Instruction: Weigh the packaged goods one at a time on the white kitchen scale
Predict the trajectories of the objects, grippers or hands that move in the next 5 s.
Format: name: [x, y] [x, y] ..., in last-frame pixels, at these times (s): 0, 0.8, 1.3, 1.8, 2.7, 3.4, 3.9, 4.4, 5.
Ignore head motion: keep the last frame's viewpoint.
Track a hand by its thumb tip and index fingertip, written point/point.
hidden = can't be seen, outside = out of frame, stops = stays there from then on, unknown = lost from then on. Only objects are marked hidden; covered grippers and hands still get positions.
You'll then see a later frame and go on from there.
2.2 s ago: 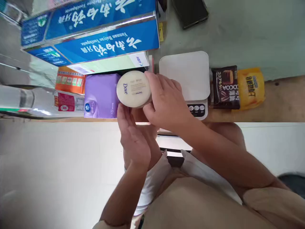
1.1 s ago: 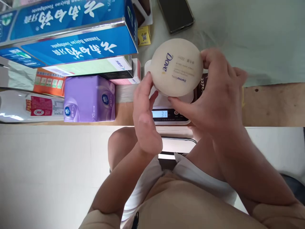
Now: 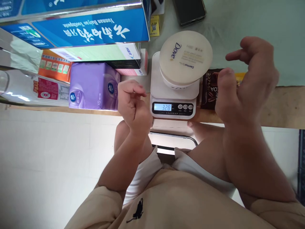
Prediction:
cream Dove jar: [185, 60] [183, 59] [184, 61] outside hidden hidden [278, 81] stops
purple tissue pack: [93, 86] [93, 86] [93, 86] [93, 86] [93, 86] [93, 91] [98, 93] [127, 86] [188, 65]
left hand: [145, 90]/[144, 95] [135, 81]/[151, 94] [144, 95]/[155, 91] [174, 99]/[163, 93] [81, 142]/[98, 117] [70, 112]/[68, 105] [85, 114]/[75, 111] unknown
right hand: [216, 79]/[231, 45] [160, 83]/[178, 38] [167, 81]/[184, 43] [281, 75]/outside [192, 113]/[205, 88] [107, 118]/[100, 97] [114, 123]/[111, 93] [155, 148]/[161, 90] [187, 110]/[209, 65]

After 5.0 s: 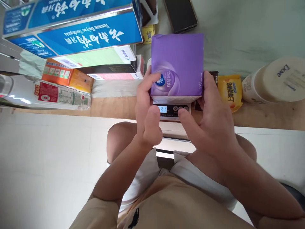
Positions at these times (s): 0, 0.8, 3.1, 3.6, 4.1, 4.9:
purple tissue pack: [177, 67] [171, 64] outside [301, 102] stops
brown cocoa snack packet: [214, 78] [214, 78] [214, 78] [214, 78] [210, 88] [208, 96]
left hand: [159, 109]/[161, 77] [132, 100]/[132, 106] [186, 138]/[201, 116] [182, 138]/[198, 118] [180, 136]/[183, 115] [179, 133]/[188, 116]
right hand: [180, 111]/[198, 68] [197, 100]/[205, 54] outside [256, 113]/[277, 57] [217, 93]/[218, 76] [195, 107]/[194, 74]

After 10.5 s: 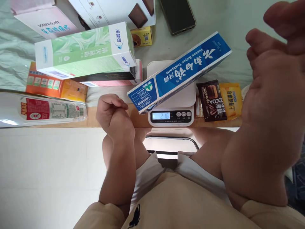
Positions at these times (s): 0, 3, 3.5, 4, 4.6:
blue Yunnan Baiyao toothpaste box: [179, 73] [254, 37] [243, 53] [230, 74] [230, 74]
light green toothpaste box: [85, 52] [85, 52] [85, 52] [85, 52] [130, 37]
left hand: [126, 109]/[117, 110] [120, 113]/[118, 110] [121, 113]/[121, 109] [115, 112]/[115, 112] [99, 111]/[93, 117]

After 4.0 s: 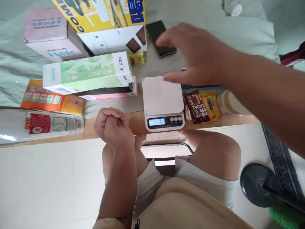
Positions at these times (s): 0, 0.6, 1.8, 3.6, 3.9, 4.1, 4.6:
light green toothpaste box: [88, 74] [132, 65] [151, 97] [217, 70] [216, 67] [218, 67] hidden
left hand: [118, 120]/[118, 120] [103, 121]/[98, 126] [125, 118]/[136, 95] [137, 106]/[136, 102] [133, 108]/[132, 102] [134, 108]/[134, 104] [128, 110]/[128, 107]
right hand: [157, 83]/[143, 49] [157, 88]/[152, 59] [195, 127]/[199, 110] [210, 75]/[210, 55] [210, 74]/[210, 55] [209, 76]/[208, 57] [153, 85]/[141, 58]

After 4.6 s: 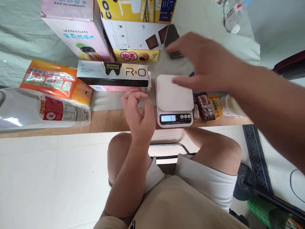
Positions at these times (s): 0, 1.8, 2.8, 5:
black and silver R&O toothpaste box: [112, 73] [178, 90] [178, 90] [229, 65]
left hand: [145, 103]/[147, 99] [148, 103]/[146, 87] stops
right hand: [172, 80]/[163, 53] [192, 84]/[185, 67] [226, 84]/[210, 78] [223, 66]/[225, 57]

